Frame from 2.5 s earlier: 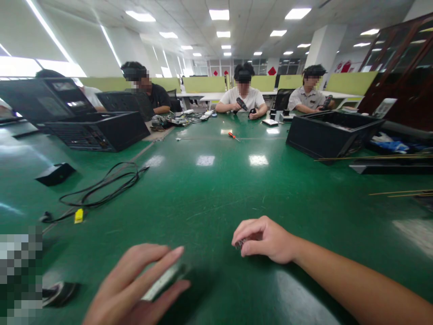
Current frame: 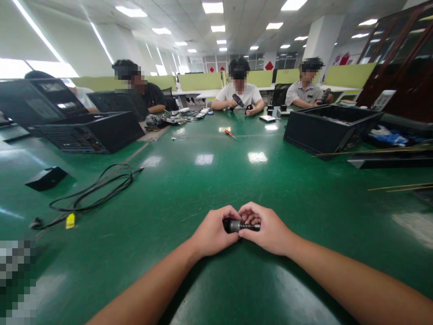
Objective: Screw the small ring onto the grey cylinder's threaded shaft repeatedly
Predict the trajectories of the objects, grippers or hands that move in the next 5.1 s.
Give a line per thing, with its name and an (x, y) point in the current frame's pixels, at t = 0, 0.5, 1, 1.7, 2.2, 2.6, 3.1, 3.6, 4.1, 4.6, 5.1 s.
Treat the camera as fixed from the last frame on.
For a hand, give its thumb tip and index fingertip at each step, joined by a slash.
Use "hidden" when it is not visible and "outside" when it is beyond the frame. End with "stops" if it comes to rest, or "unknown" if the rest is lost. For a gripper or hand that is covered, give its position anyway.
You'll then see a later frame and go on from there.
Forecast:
right hand: (240, 235)/(237, 216) (241, 240)/(236, 219) (244, 230)/(238, 221) (245, 231)/(242, 227) stops

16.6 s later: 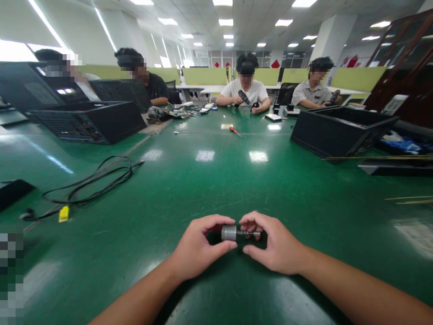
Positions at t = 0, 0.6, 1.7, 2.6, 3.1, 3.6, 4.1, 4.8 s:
right hand: (248, 252)/(240, 230) (246, 250)/(243, 230) (246, 244)/(242, 241) (247, 244)/(243, 241) (247, 244)/(244, 241) (247, 244)/(245, 241) stops

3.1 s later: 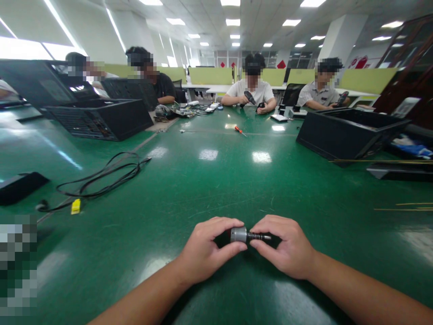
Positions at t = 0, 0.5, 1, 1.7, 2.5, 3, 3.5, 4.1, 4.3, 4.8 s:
left hand: (244, 246)/(244, 228) (243, 246)/(244, 228) (243, 245)/(243, 227) (241, 243)/(241, 226) (240, 243)/(242, 226) (241, 243)/(242, 225) (240, 241)/(241, 224) stops

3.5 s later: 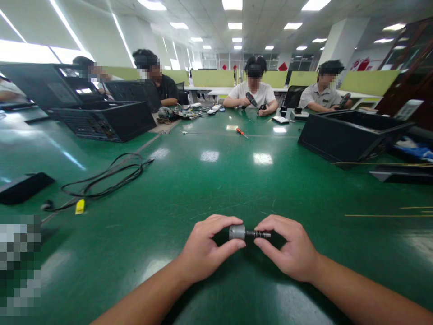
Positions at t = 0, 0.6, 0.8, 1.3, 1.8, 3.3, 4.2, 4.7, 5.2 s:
grey metal cylinder with shaft: (244, 233) (243, 232) (242, 232) (242, 231) (241, 229) (239, 226) (238, 224) stops
small dark coiled spring ring: (260, 234) (261, 233) (261, 234) (262, 232) (263, 230) (266, 228) (269, 226) stops
left hand: (242, 243)/(243, 225) (242, 243)/(243, 226) (242, 242)/(243, 225) (241, 240)/(242, 224) (241, 238)/(241, 222) (237, 234)/(238, 219) (235, 233)/(237, 217) stops
right hand: (258, 241)/(257, 238) (259, 240)/(258, 236) (258, 240)/(258, 235) (259, 238)/(258, 235) (260, 237)/(259, 235) (262, 234)/(261, 233) (264, 233)/(263, 231) stops

